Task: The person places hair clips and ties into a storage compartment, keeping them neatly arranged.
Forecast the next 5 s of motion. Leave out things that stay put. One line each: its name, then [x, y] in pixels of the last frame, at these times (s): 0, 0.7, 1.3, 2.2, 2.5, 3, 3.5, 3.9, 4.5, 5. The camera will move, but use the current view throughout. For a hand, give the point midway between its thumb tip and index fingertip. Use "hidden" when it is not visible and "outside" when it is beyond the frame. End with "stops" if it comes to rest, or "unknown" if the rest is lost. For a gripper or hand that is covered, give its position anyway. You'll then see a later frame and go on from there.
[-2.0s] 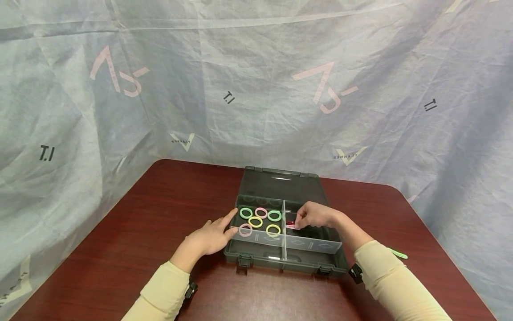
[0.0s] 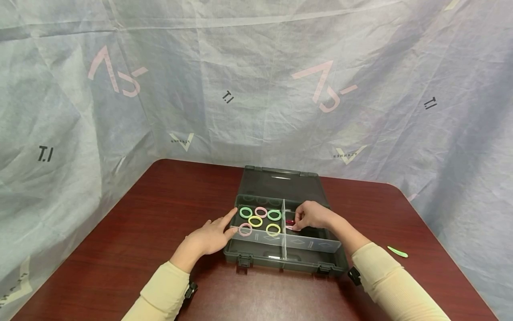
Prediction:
white hair clip: [363, 245] [363, 245] [363, 245] [363, 245] [362, 244] [361, 244] [354, 224] [336, 219] [308, 226] [295, 232]
right hand: [299, 228] [318, 211] [350, 219] [362, 243] [363, 245] [363, 239] [357, 219] [340, 215] [309, 222] [296, 227]

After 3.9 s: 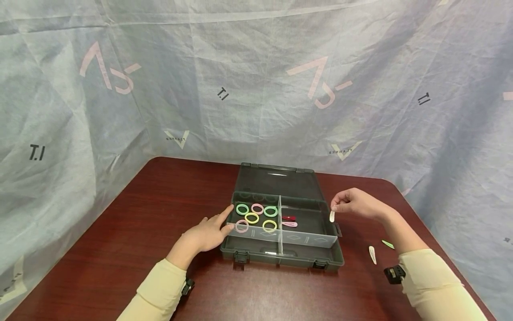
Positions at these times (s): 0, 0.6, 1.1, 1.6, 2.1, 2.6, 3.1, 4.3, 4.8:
white hair clip: [332, 215] [304, 223] [291, 228] stops
right hand: [336, 210] [305, 218] [292, 223] [287, 227] [287, 230] [289, 230] [291, 230] [333, 215] [360, 224]

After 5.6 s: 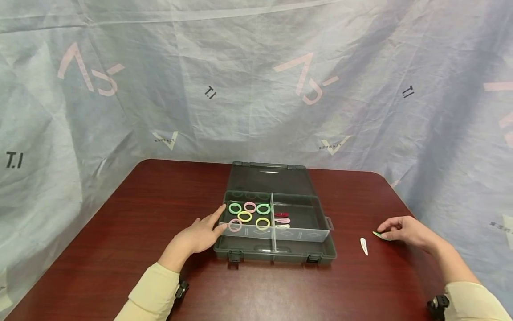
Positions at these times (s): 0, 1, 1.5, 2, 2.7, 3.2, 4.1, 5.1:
green hair clip: [381, 236] [382, 237] [380, 236] [361, 222] [323, 205] [307, 202] [286, 207] [279, 211]
right hand: [382, 235] [387, 240] [386, 239] [367, 223] [329, 207] [311, 202] [290, 206] [284, 210]

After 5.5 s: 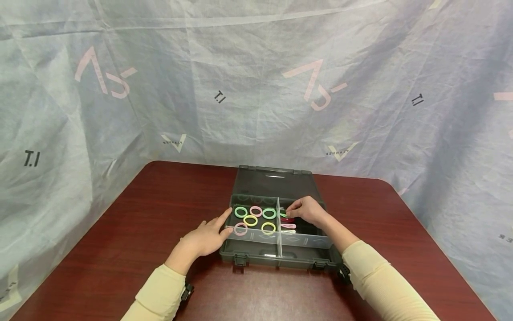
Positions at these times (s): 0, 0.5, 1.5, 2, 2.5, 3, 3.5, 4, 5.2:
cream hair clip: [370, 254] [370, 254] [370, 254] [370, 254] [370, 253] [367, 252] [365, 251] [363, 251] [353, 229]
right hand: [289, 215] [295, 207] [346, 209] [370, 238] [375, 251] [372, 254] [368, 252] [369, 254] [360, 231]

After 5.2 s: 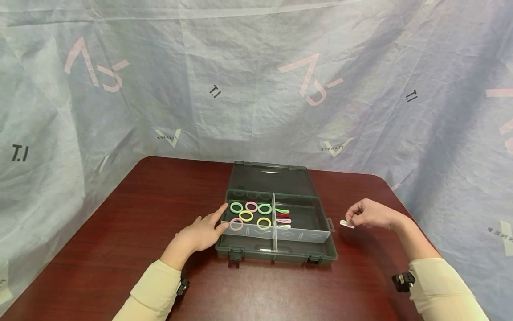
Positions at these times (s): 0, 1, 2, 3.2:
cream hair clip: [347, 224] [306, 208] [299, 221] [299, 221]
right hand: [355, 226] [312, 208] [304, 220] [303, 219]

